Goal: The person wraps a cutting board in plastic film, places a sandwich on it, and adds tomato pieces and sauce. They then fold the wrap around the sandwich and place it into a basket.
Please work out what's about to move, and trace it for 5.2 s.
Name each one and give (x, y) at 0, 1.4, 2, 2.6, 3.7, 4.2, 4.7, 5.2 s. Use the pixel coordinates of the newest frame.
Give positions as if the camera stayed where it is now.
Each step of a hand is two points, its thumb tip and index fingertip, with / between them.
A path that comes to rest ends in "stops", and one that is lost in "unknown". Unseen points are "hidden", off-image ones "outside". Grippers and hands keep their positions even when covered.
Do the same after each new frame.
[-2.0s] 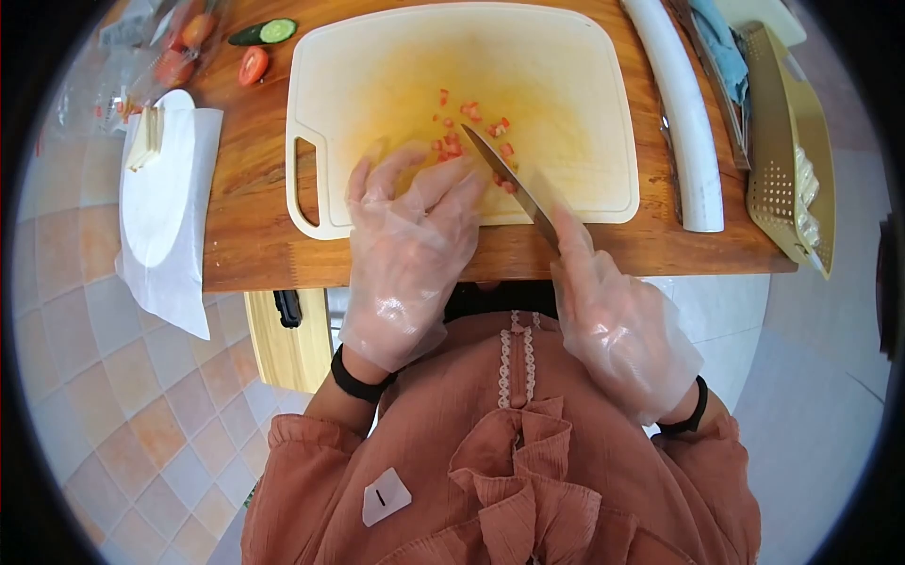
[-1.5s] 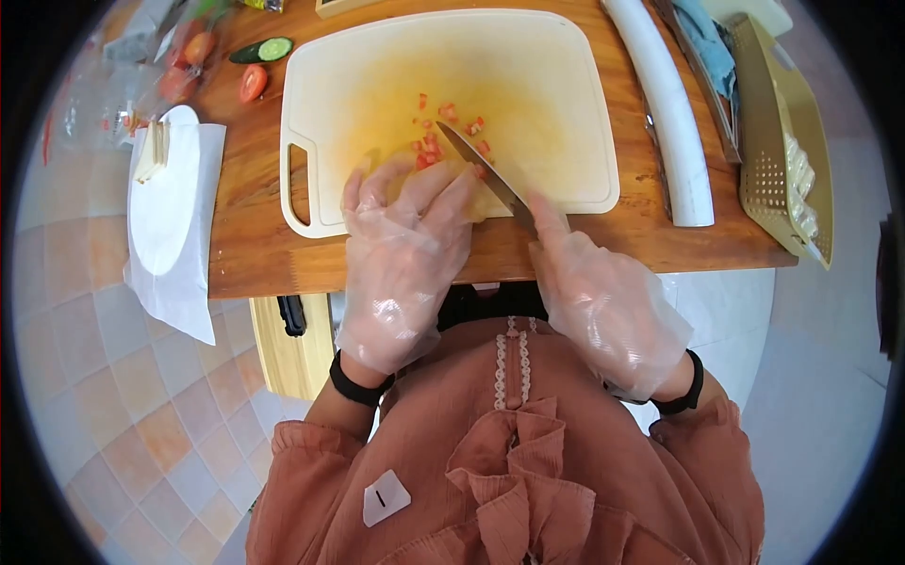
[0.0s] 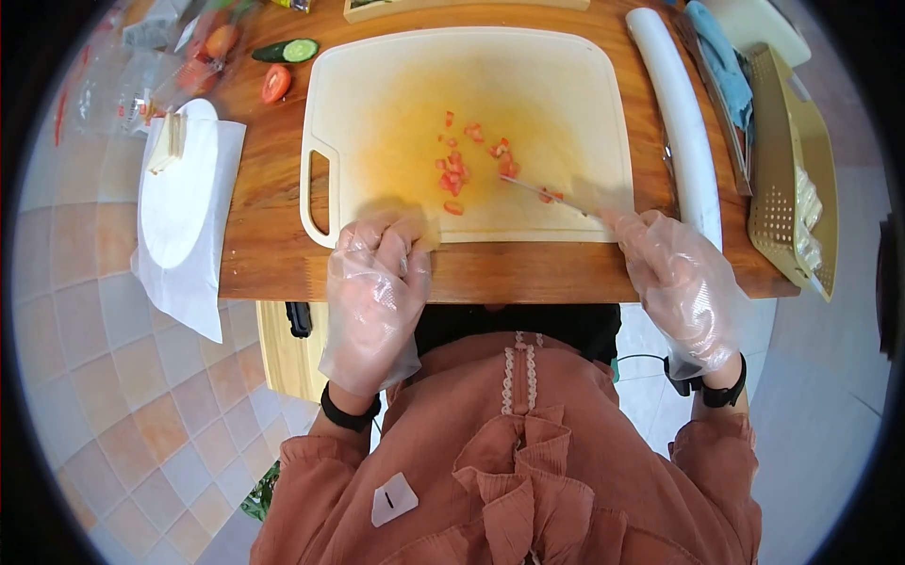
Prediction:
kitchen knife: (566, 203) (568, 180) (528, 196) (523, 193) (538, 188) (520, 194) (515, 193) (508, 194)
diced tomato pieces: (470, 164) (488, 152) stops
left hand: (409, 251)/(410, 233) (472, 186)/(448, 187) (448, 202)/(454, 173) (462, 198)/(476, 167) (459, 191)/(471, 166) (438, 206)/(442, 184) (447, 209)/(457, 178) (448, 211)/(455, 177)
right hand: (645, 267)/(614, 221) (613, 245)/(602, 200) (584, 257)/(570, 198) (593, 271)/(574, 193) (587, 252)/(582, 190) (585, 263)/(572, 195) (580, 259)/(563, 191) (585, 280)/(560, 195)

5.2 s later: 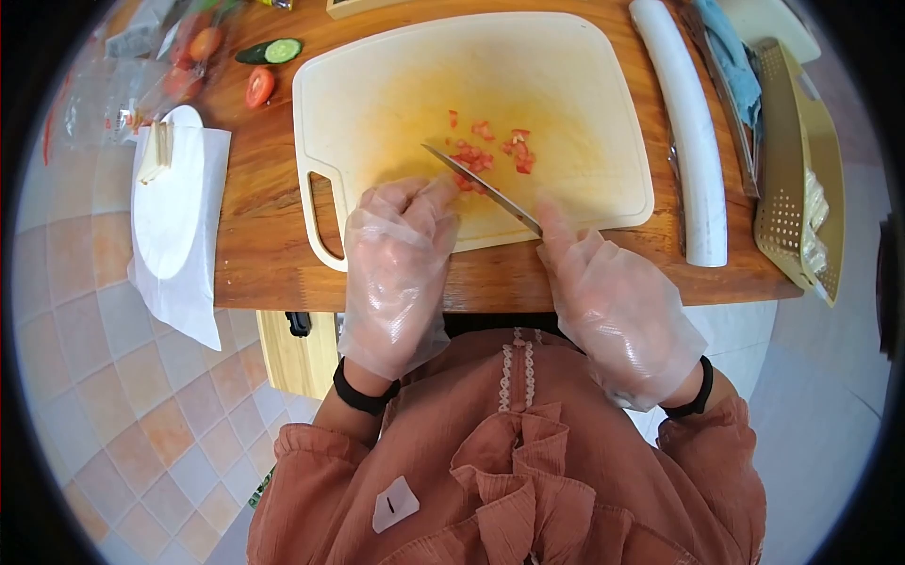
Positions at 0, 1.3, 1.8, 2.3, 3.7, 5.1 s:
kitchen knife: (503, 201) (496, 203) (516, 203) (583, 173) (584, 205) (562, 217)
left hand: (440, 219)/(447, 184) (433, 224)/(441, 201) stops
right hand: (584, 290)/(559, 203) (568, 284)/(546, 208) (571, 269)/(558, 209) (623, 242)/(616, 182) (635, 263)/(625, 214) (601, 285)/(594, 226)

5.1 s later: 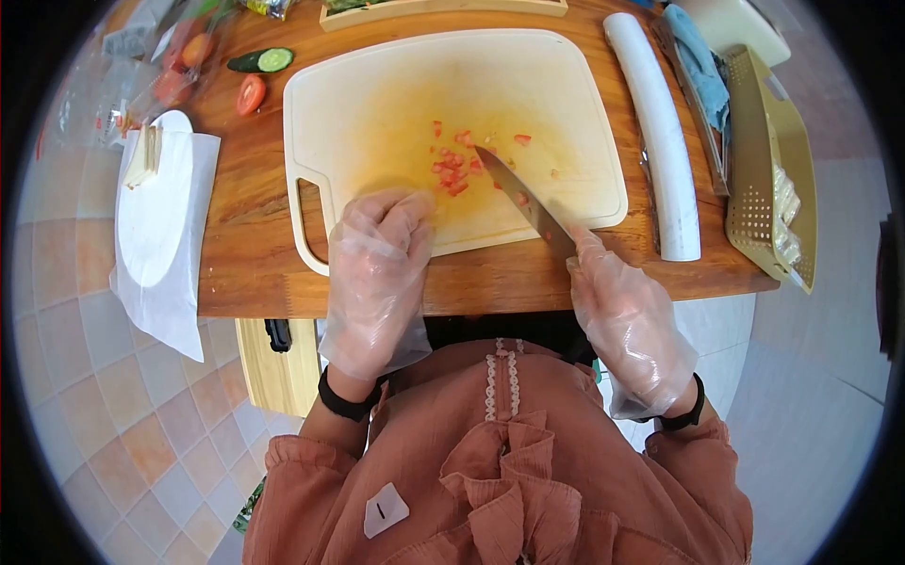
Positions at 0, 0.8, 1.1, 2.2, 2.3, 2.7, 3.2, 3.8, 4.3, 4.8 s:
kitchen knife: (542, 219) (542, 214) (539, 209) (535, 204) (538, 205) (558, 154) (518, 137) (510, 146) (503, 146) (506, 132)
right hand: (581, 282)/(571, 226) (577, 272)/(572, 218) (578, 265)/(573, 214) (598, 277)/(579, 208) (603, 276)/(581, 212) (629, 207)/(607, 169) (584, 155)/(575, 134) (576, 156)/(572, 147) (566, 155)/(565, 146) (570, 150)/(564, 138)

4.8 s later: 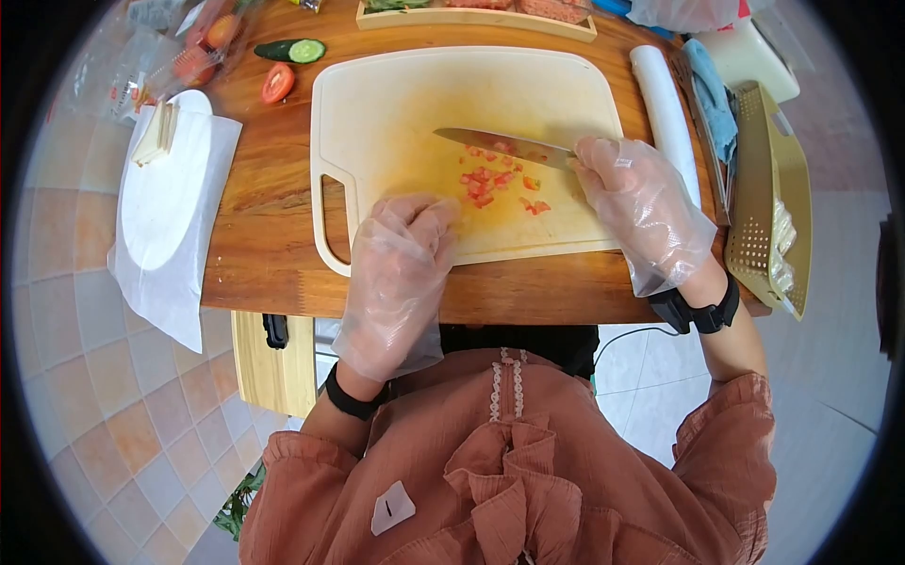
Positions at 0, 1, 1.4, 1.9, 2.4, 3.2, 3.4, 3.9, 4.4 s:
kitchen knife: (533, 151) (513, 143) (514, 145) (507, 142) (498, 147) (532, 155) (564, 135) (524, 175) (514, 187)
right hand: (592, 174)/(588, 163) (578, 148)/(563, 133) (579, 146)/(563, 134) (575, 146)/(558, 134) (562, 144)/(567, 150) (595, 175)/(587, 160) (619, 181)/(613, 173) (551, 235)/(558, 230) (545, 235)/(556, 236)

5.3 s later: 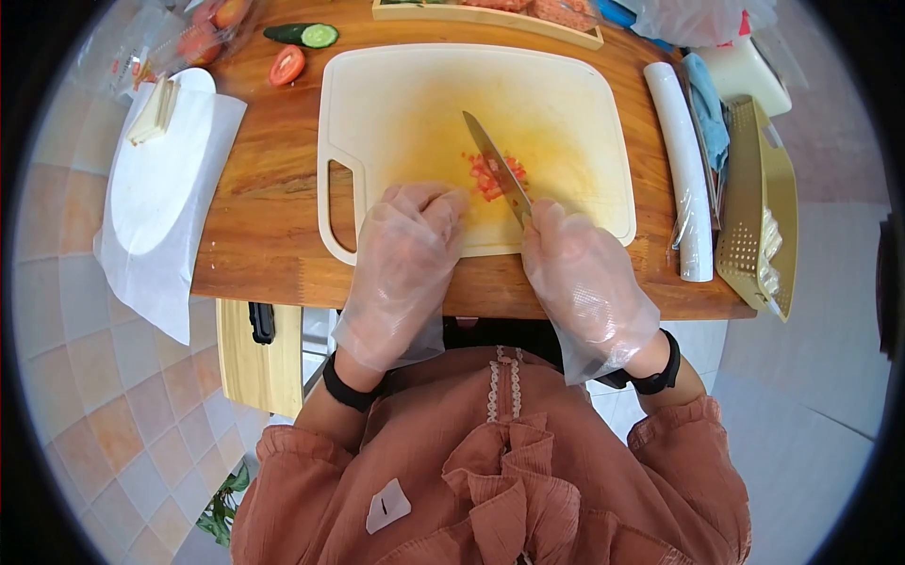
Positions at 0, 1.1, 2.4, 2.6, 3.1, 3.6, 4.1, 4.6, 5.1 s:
kitchen knife: (511, 185) (552, 166) (516, 181) (512, 179) (508, 174) (511, 173) (507, 174) (502, 170) (498, 167)
right hand: (534, 235)/(545, 234) (588, 218)/(594, 205) (573, 218)/(578, 210) (571, 209)/(576, 209) (567, 203)/(574, 201) (567, 202)/(573, 198) (565, 200)/(570, 193) (563, 196)/(563, 188) (560, 201)/(554, 186)

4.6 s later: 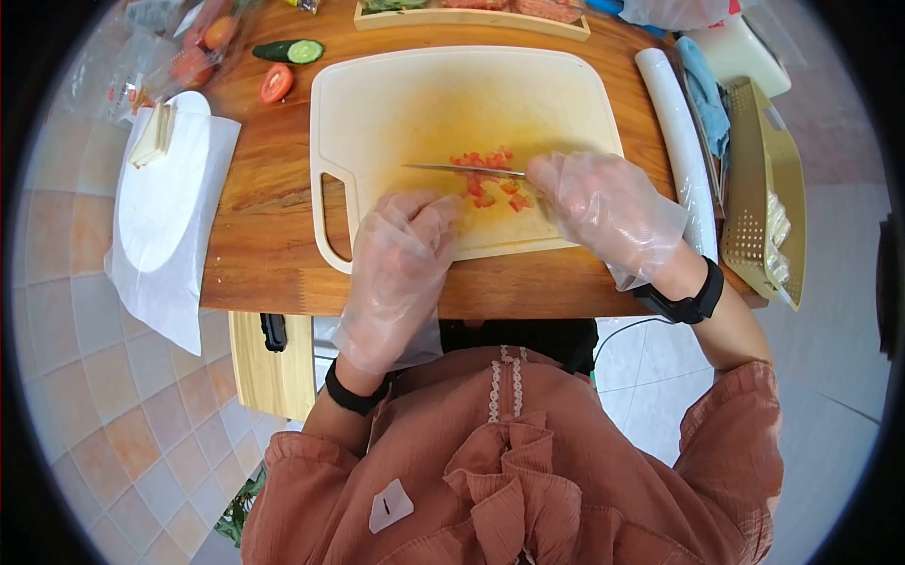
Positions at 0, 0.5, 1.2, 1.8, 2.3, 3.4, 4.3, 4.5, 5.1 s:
kitchen knife: (491, 171) (486, 168) (521, 172) (503, 195) (503, 197) (524, 166) (486, 166) (506, 184) (539, 162)
right hand: (555, 193)/(553, 185) (552, 199)/(544, 184) (570, 221)/(581, 211) (550, 245)/(555, 240) (549, 248)/(552, 239) (564, 206)/(574, 204) (542, 223)/(542, 212) (549, 235)/(551, 224) (573, 207)/(574, 200)

